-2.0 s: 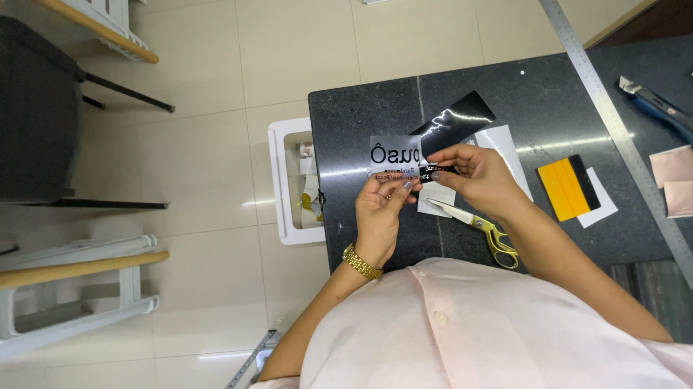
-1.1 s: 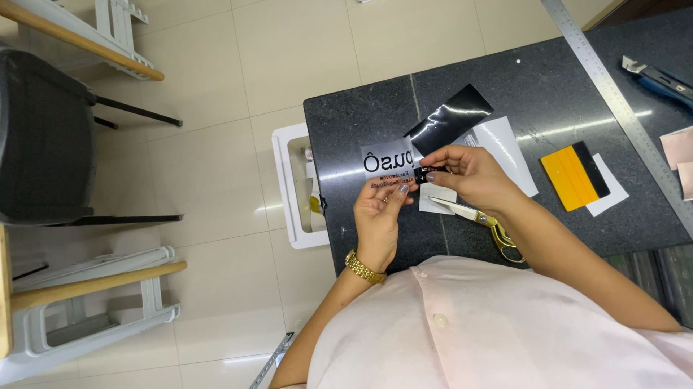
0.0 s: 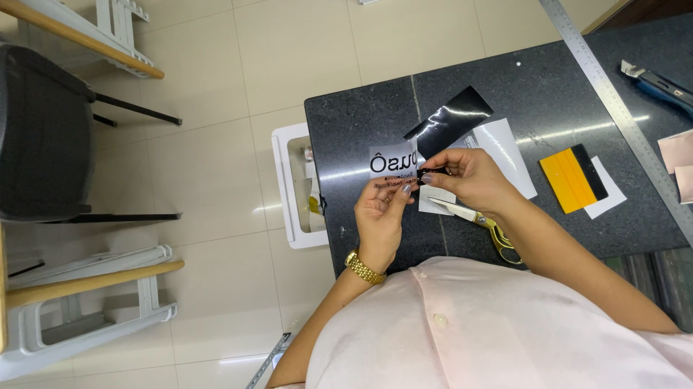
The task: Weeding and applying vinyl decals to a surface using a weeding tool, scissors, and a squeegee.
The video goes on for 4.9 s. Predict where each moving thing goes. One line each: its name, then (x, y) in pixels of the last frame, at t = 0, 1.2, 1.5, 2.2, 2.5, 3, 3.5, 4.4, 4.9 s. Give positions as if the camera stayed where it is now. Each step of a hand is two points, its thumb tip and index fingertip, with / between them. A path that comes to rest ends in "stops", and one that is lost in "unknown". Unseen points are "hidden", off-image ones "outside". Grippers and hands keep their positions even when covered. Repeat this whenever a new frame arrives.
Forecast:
right hand: (423, 180)/(422, 166) (422, 179)/(421, 168) (423, 180)/(423, 169) (429, 176)/(422, 166) (434, 176)/(422, 165) (437, 175)/(420, 164) (421, 181)/(421, 168) (421, 178)/(421, 168) (418, 177)/(419, 167)

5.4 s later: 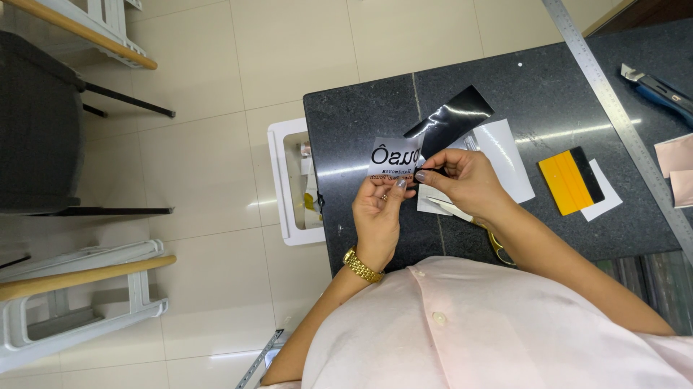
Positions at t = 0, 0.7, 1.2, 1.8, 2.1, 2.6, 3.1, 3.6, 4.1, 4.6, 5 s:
clear decal sheet with black lettering: (394, 158) (389, 159) (393, 159) (394, 160) (391, 161) (380, 178) (385, 174) stops
small black vinyl strip with cut-out letters: (423, 174) (424, 175) (424, 175) (425, 178) (429, 178) (442, 186) (450, 187) (448, 192) (439, 202) (430, 210) (412, 209)
left hand: (402, 182)/(396, 181) (401, 181)/(394, 180) (397, 181)/(393, 183) (398, 181)/(391, 183) (399, 184)/(392, 186) (383, 198)/(372, 193) (379, 195)/(363, 181) (372, 195)/(363, 187) (416, 219)/(420, 219) (418, 220)/(417, 218) (391, 217)/(394, 217)
right hand: (418, 175)/(421, 167) (420, 178)/(424, 170) (422, 177)/(427, 170) (425, 183)/(429, 174) (434, 181)/(437, 172) (447, 190)/(451, 182) (459, 192)/(460, 185) (459, 182)/(454, 182) (449, 184)/(440, 194) (442, 192)/(432, 202) (438, 199)/(428, 191)

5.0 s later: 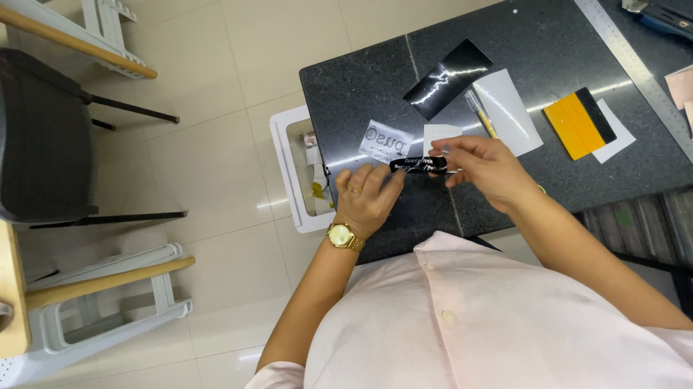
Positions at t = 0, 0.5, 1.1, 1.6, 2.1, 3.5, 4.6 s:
small black vinyl strip with cut-out letters: (418, 165) (399, 152) (395, 147) (395, 139) (387, 141) (384, 142) (394, 145)
left hand: (398, 175)/(400, 175) (403, 171)/(401, 166) (402, 161)/(404, 158) (393, 152)/(395, 148) (390, 147)/(389, 149) (392, 151)/(391, 155) (398, 154)/(396, 158)
right hand: (443, 151)/(433, 146) (465, 152)/(460, 140) (420, 156)/(416, 158) (425, 144)/(423, 146) (419, 138)/(417, 140) (407, 146)/(408, 148) (418, 154)/(425, 153)

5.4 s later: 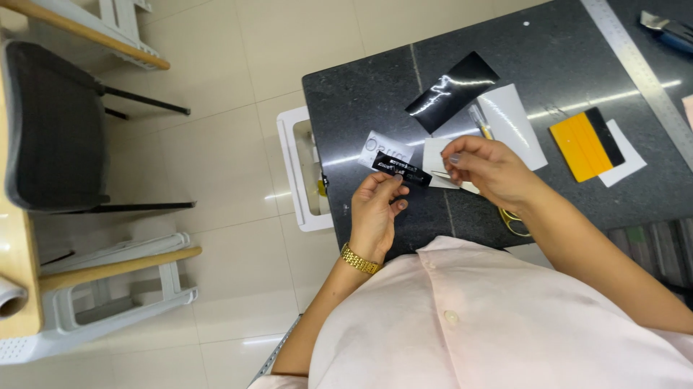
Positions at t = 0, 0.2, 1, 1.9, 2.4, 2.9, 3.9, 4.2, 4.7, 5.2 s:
small black vinyl strip with cut-out letters: (402, 170) (322, 168) hidden hidden hidden hidden hidden hidden hidden hidden
left hand: (399, 178)/(393, 177) (322, 175)/(313, 169) (304, 203)/(302, 190) (359, 193)/(361, 186) (391, 204)/(397, 192) (398, 190)/(397, 176) (392, 184)/(373, 173) (389, 182)/(372, 159) (387, 185)/(372, 157) (383, 183)/(383, 183)
right hand: (453, 159)/(445, 156) (457, 161)/(448, 156) (427, 168)/(419, 162) (419, 163)/(435, 175) (453, 137)/(436, 169) (467, 129)/(421, 171) (433, 156)/(415, 160) (413, 152)/(400, 160) (397, 159)/(393, 168) (413, 142)/(395, 153)

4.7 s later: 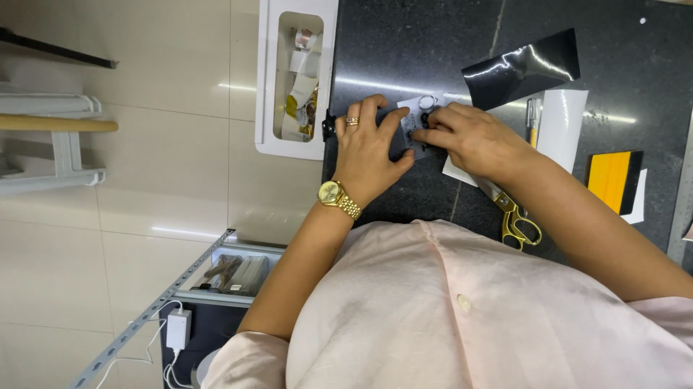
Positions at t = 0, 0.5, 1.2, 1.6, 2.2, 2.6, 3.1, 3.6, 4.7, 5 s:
yellow weeding pen with clear cap: (534, 128) (534, 128) (534, 128) (534, 128) (563, 154) (512, 204) (504, 202) stops
left hand: (407, 155)/(405, 114) (404, 151)/(404, 151) (443, 168)/(438, 163) (435, 187)/(436, 183) (412, 192)/(415, 190) (416, 197)/(418, 191) stops
right hand: (435, 130)/(422, 137) (465, 118)/(439, 123) (482, 170)/(460, 170) (476, 203)/(451, 199) (533, 173)/(529, 180) (463, 200)/(464, 193) (455, 199)/(456, 192) stops

